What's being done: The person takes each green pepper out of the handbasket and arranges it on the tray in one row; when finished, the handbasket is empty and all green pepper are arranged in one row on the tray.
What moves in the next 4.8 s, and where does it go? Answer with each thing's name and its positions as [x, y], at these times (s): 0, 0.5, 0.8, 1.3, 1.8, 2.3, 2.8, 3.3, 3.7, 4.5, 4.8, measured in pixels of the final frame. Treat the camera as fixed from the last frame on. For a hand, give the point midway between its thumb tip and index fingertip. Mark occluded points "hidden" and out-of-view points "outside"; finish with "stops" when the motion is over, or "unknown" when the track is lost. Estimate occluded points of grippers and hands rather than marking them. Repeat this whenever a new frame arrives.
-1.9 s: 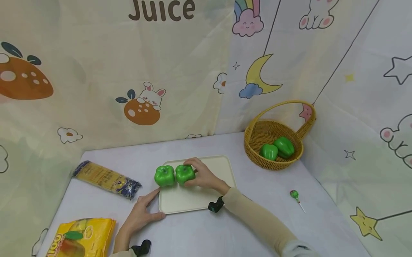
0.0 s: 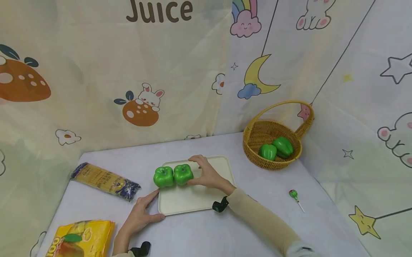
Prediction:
green bell pepper: [283, 147] [283, 147] [283, 147] [283, 147] [283, 147] [283, 147] [283, 147] [283, 147] [283, 146] [282, 144] [281, 139]
right hand: [188, 172] [215, 156] [241, 143] [276, 129] [283, 124] [284, 125] [284, 130] [278, 134] [276, 138] [276, 137] [276, 131]

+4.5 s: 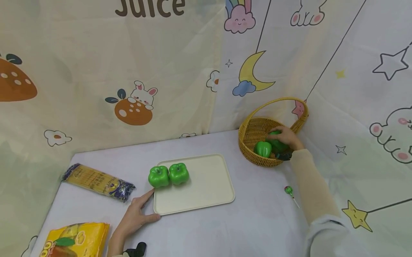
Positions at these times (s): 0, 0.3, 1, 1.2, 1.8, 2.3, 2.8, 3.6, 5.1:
green bell pepper: [277, 141] [276, 136] [270, 131] [265, 133] [246, 145] [227, 153] [212, 160] [202, 166] [199, 169]
right hand: [271, 134] [271, 128] [267, 123] [264, 127] [246, 141] [227, 152] [212, 160] [202, 167] [202, 172]

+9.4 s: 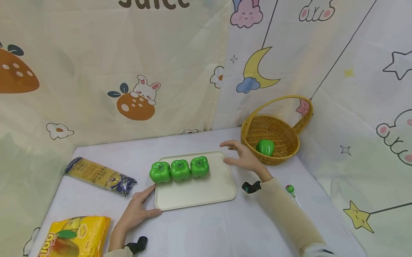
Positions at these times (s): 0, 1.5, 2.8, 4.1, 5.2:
right hand: [224, 153] [270, 124] [263, 133] [263, 139] [260, 137]

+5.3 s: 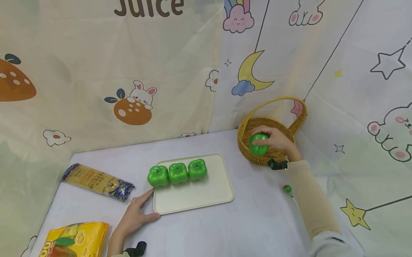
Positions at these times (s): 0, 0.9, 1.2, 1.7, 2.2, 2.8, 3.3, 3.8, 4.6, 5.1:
green bell pepper: [259, 144] [241, 155] [235, 157] [232, 162] [225, 166] [222, 166] [219, 166] [216, 166] stops
right hand: [254, 139] [234, 150] [230, 155] [227, 160] [220, 165] [217, 165] [213, 165] [211, 167] [210, 169] [210, 170]

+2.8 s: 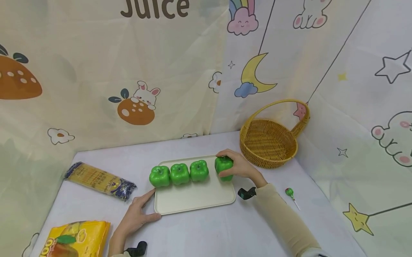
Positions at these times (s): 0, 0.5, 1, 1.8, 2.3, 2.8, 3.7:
right hand: [219, 166] [215, 166] [213, 168] [212, 170] stops

